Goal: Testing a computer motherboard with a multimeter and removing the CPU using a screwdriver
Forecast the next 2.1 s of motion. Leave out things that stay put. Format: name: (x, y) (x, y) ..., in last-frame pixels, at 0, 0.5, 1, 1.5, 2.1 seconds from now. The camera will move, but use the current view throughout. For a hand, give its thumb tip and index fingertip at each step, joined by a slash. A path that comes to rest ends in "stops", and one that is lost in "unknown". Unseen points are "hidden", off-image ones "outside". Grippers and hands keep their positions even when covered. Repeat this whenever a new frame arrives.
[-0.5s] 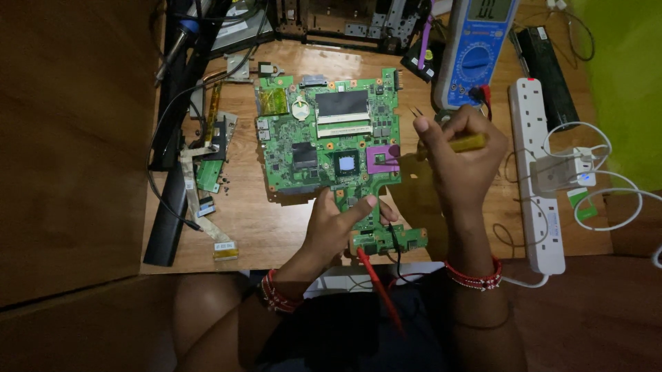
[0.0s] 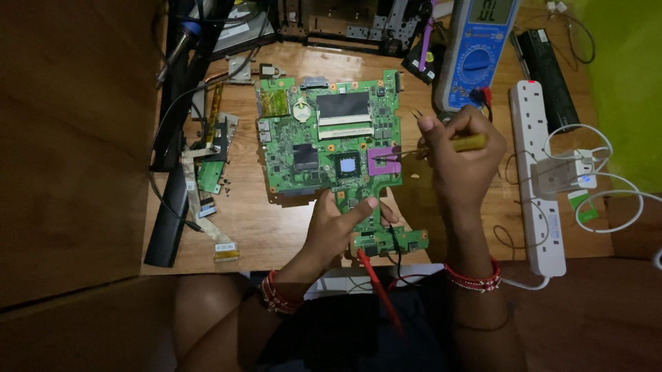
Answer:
black tweezers: (427, 122) (427, 122) (424, 128) (410, 130) (410, 130)
left hand: (379, 197)/(351, 197) (376, 199)/(341, 205) (364, 200)/(341, 213) (368, 195)/(376, 212) (367, 194)/(374, 220)
right hand: (422, 108)/(441, 145) (424, 108)/(443, 146) (426, 108)/(439, 148) (450, 109)/(445, 145) (451, 108)/(449, 137)

